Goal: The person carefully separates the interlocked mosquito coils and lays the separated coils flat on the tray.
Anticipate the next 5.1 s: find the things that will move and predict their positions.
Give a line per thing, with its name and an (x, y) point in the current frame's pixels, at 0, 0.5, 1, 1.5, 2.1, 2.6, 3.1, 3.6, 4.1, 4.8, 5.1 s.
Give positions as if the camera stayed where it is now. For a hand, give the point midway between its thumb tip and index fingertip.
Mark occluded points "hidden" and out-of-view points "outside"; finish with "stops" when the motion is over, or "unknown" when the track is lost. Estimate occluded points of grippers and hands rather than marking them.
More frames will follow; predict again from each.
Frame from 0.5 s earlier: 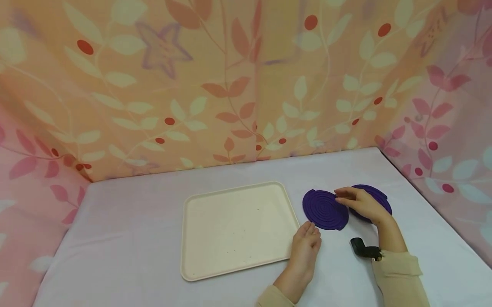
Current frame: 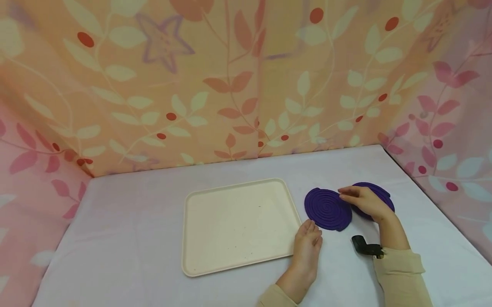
purple mosquito coil: (328, 209) (331, 209) (341, 205) (324, 210) (306, 207) (286, 214) (264, 216) (247, 212) (240, 211) stops
purple mosquito coil: (328, 209) (331, 209) (341, 205) (324, 210) (306, 207) (286, 214) (264, 216) (247, 212) (240, 211) stops
left hand: (316, 227) (318, 229) (323, 228) (321, 224) (301, 210) (282, 214) (259, 216) (242, 214) (235, 214) stops
right hand: (340, 194) (341, 195) (354, 190) (336, 192) (315, 197) (290, 205) (270, 209) (253, 210) (244, 208) stops

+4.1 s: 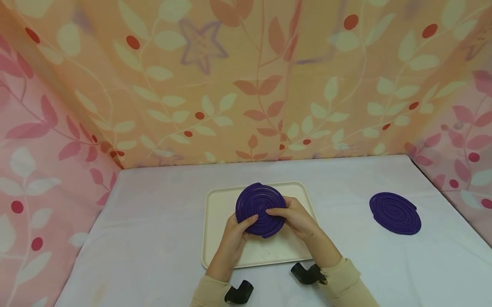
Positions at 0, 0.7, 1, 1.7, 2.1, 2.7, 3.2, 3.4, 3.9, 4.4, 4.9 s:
right hand: (265, 208) (267, 210) (267, 211) (267, 211) (269, 210) (271, 212) (274, 203) (277, 200) stops

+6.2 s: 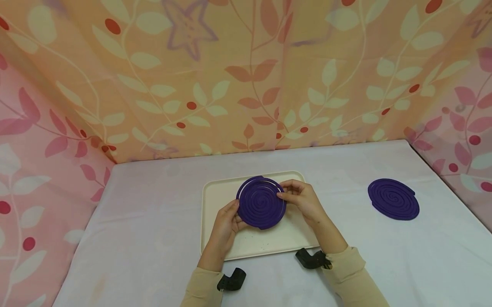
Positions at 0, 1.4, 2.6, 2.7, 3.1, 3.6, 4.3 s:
purple mosquito coil: (261, 202) (264, 194) (262, 194) (262, 193) (262, 193) (262, 194) (268, 191)
purple mosquito coil: (261, 202) (264, 194) (261, 194) (262, 193) (261, 193) (258, 193) (246, 190)
left hand: (241, 202) (254, 209) (250, 204) (250, 204) (248, 204) (246, 203) (237, 199)

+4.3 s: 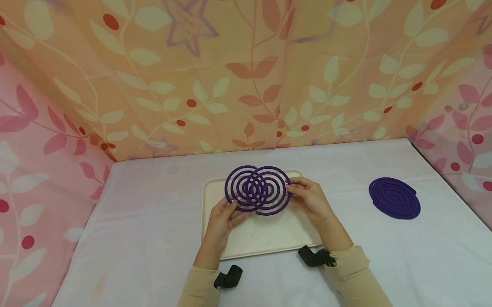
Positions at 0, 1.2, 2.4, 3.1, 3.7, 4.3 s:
purple mosquito coil: (269, 190) (277, 187) stops
purple mosquito coil: (247, 188) (231, 196) stops
left hand: (237, 198) (218, 205) (210, 198) (259, 199) (326, 211) (368, 217)
right hand: (286, 185) (295, 183) (301, 178) (319, 173) (359, 179) (405, 183)

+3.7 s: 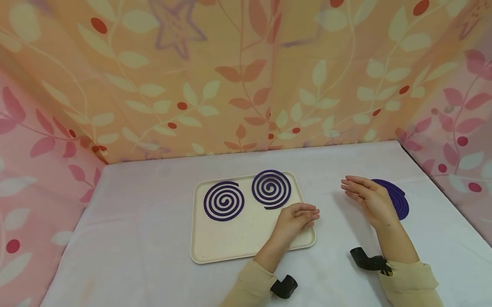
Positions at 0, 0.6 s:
left hand: (315, 213) (357, 219)
right hand: (347, 181) (391, 185)

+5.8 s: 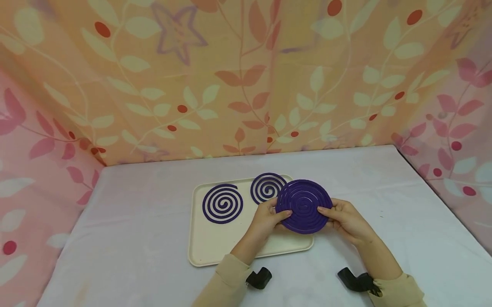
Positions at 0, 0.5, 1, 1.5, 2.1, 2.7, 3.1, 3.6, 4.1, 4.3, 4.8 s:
purple double mosquito coil: (304, 206) (285, 215) (268, 222) (256, 218) (249, 215) (252, 218) stops
left hand: (291, 207) (273, 217) (255, 223) (243, 220) (241, 218) (246, 222) stops
right hand: (317, 209) (298, 218) (281, 223) (267, 218) (260, 215) stops

